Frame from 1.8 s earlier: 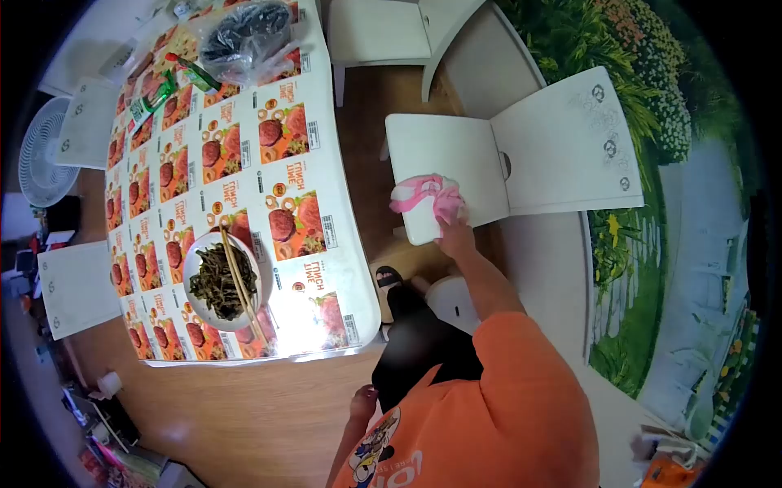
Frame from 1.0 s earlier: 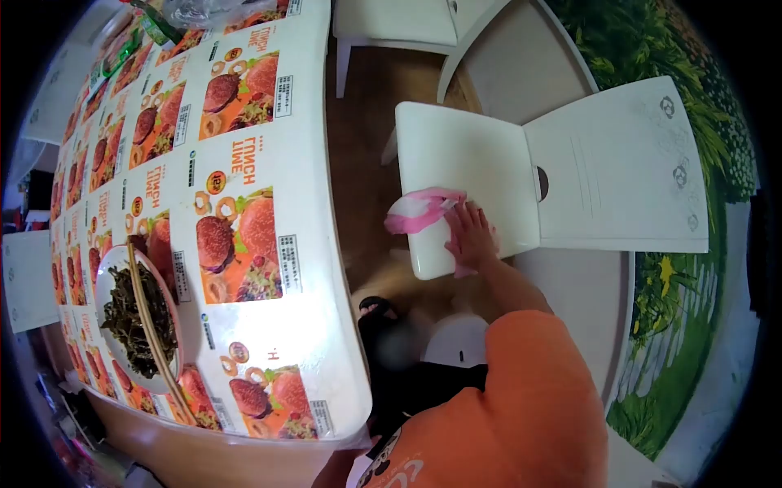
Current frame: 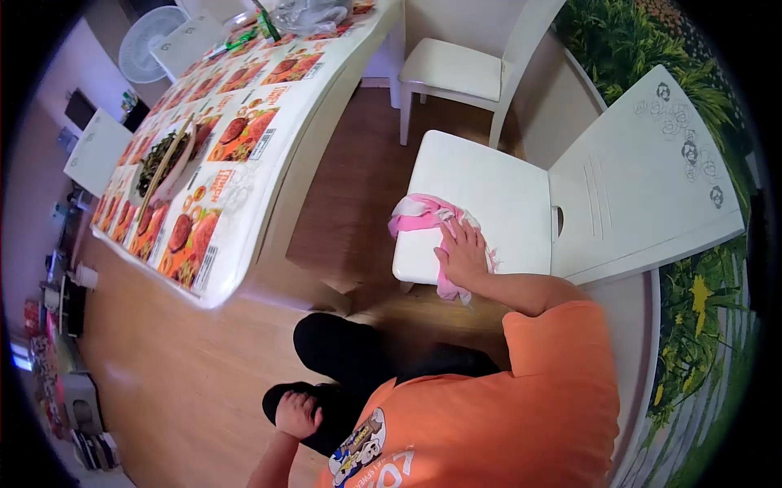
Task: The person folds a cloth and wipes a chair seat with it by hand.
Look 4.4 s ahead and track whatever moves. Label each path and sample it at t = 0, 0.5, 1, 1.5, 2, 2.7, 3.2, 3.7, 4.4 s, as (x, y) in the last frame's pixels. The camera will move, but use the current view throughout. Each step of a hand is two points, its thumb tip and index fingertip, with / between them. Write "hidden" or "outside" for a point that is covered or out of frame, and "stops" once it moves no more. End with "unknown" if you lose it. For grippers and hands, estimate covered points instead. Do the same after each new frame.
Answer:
pink and white cloth: (440, 226) (442, 239) (435, 253) (428, 265) (398, 308) (415, 292) (406, 297) (403, 277) (413, 327)
left hand: (320, 409)/(314, 399) (356, 395)/(354, 396) (357, 388)/(354, 389) (357, 339)/(345, 326) (356, 299)/(376, 288) (356, 311)/(346, 297) (360, 325)/(355, 308) (305, 314)/(312, 315) (351, 321)/(373, 323)
right hand: (437, 250)/(445, 224) (436, 250)/(449, 220) (452, 243)/(453, 233) (435, 250)/(421, 235) (424, 271)/(410, 276) (456, 255)/(422, 247) (431, 281)/(423, 269) (484, 219)/(481, 204) (396, 352)/(372, 341)

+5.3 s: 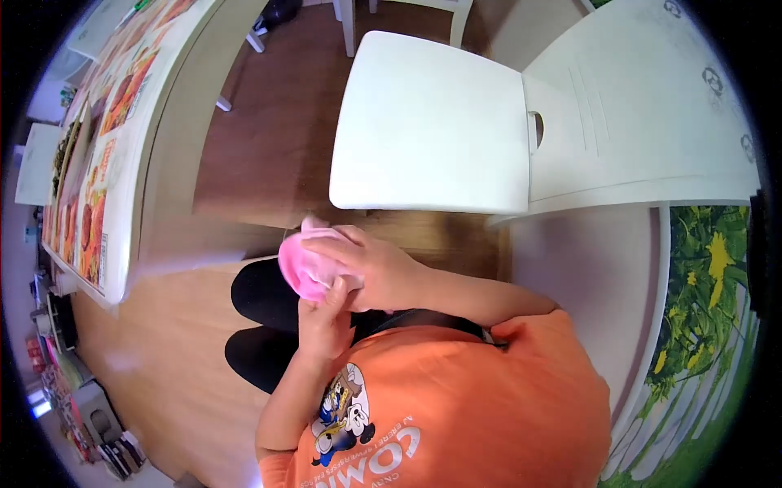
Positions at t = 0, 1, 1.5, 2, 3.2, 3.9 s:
pink and white cloth: (315, 260) (362, 181) (474, 176) (471, 180) (487, 132) (474, 95)
white chair with flower-patterned backrest: (511, 132) (511, 132) (511, 132) (513, 126) (494, 153) (486, 146)
left hand: (338, 277)/(337, 252) (356, 283)/(350, 277) (355, 271)/(344, 254) (349, 189)/(343, 196) (381, 266)/(355, 231) (382, 272)/(368, 233)
right hand: (334, 310)/(304, 246) (348, 209)/(327, 194) (451, 192)/(457, 164) (460, 201)/(450, 171) (466, 136)/(476, 115) (454, 94)/(466, 79)

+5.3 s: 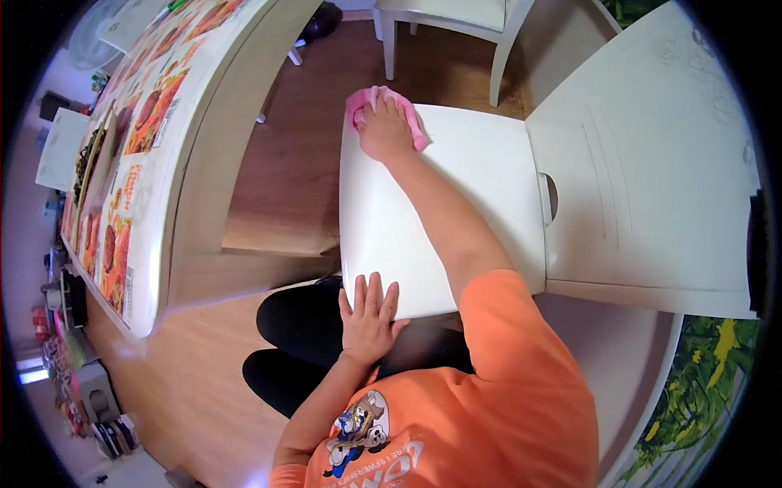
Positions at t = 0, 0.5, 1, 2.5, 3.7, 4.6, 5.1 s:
pink and white cloth: (385, 117) (367, 169) (368, 221) (365, 212) (502, 142) (514, 175) (518, 173)
left hand: (405, 320)/(394, 283) (405, 321)/(394, 284) (406, 321)/(393, 283) (399, 320)/(381, 288) (387, 316)/(374, 290) stops
right hand: (362, 121)/(368, 97) (344, 188)/(341, 171) (349, 246)/(340, 231) (344, 236)/(336, 222) (491, 148)/(489, 129) (503, 179)/(502, 160) (507, 182)/(508, 164)

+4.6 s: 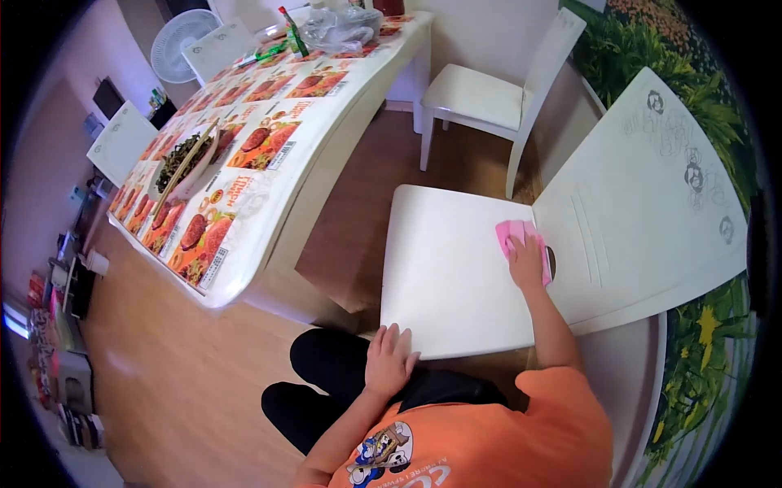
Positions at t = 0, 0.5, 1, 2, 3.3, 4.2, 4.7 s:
pink and white cloth: (522, 246) (525, 245) (529, 251) (403, 314) (416, 321) (411, 303) (414, 295)
left hand: (415, 355)/(407, 332) (415, 353)/(406, 331) (416, 354)/(406, 332) (392, 349)/(378, 323) (397, 348)/(385, 329) (396, 349)/(384, 329) (416, 358)/(393, 330)
right hand: (513, 250)/(513, 235) (516, 252)/(517, 239) (520, 255)/(524, 242) (389, 347)/(383, 336) (393, 339)/(382, 320) (391, 323)/(385, 309) (397, 316)/(389, 299)

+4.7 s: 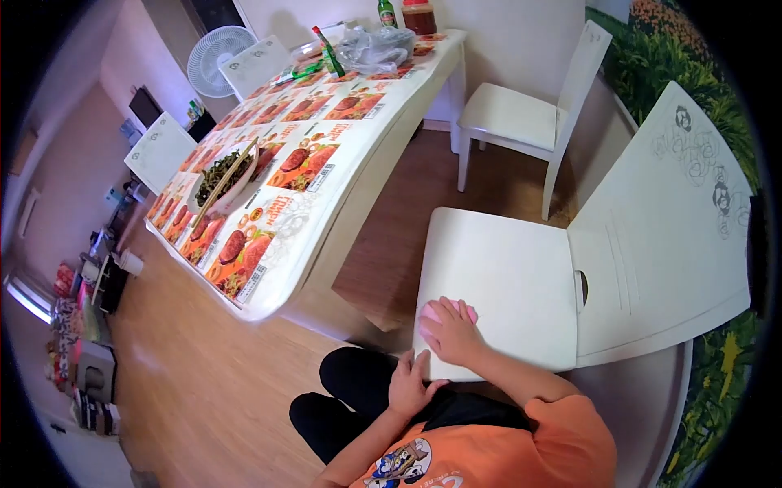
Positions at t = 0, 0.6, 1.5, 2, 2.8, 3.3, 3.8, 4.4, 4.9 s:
pink and white cloth: (447, 318) (443, 304) (453, 352) (442, 350) (423, 344) (444, 351) (492, 354) (459, 352) (495, 356)
left hand: (445, 380)/(425, 351) (448, 384)/(428, 350) (424, 370)/(416, 339) (425, 367)/(414, 340) (417, 364)/(395, 339) (425, 371)/(412, 343) (430, 373)/(417, 347) stops
right hand: (429, 338)/(422, 321) (423, 321)/(420, 307) (445, 373)/(430, 361) (432, 373)/(418, 359) (408, 367)/(402, 351) (437, 376)/(422, 363) (485, 377)/(469, 365) (451, 375)/(434, 362) (486, 377)/(470, 367)

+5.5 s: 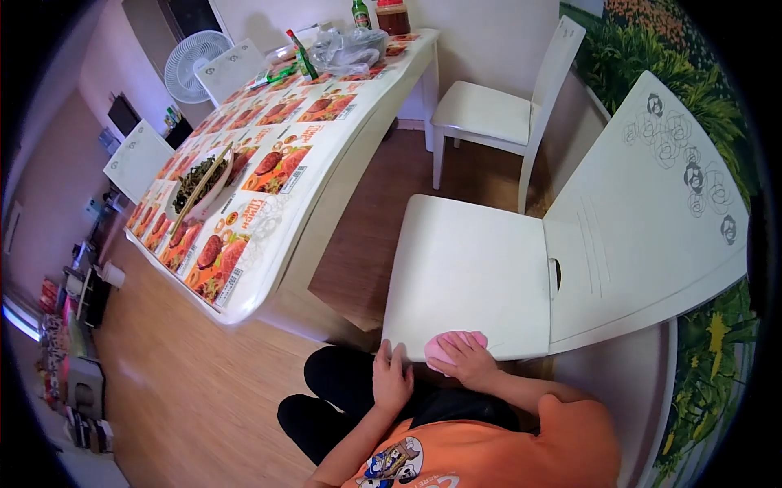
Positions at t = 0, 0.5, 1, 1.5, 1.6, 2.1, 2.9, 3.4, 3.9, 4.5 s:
pink and white cloth: (456, 348) (503, 349) (470, 345) (481, 338) (499, 339) (516, 317) (522, 306) (522, 288) (528, 271) (527, 251)
right hand: (446, 371)/(430, 359) (494, 364)/(479, 355) (460, 366)/(447, 354) (473, 353)/(459, 341) (488, 356)/(478, 339) (499, 330)/(513, 302) (505, 317)/(521, 294) (507, 298)/(524, 278) (510, 278)/(528, 258) (509, 253)/(527, 237)

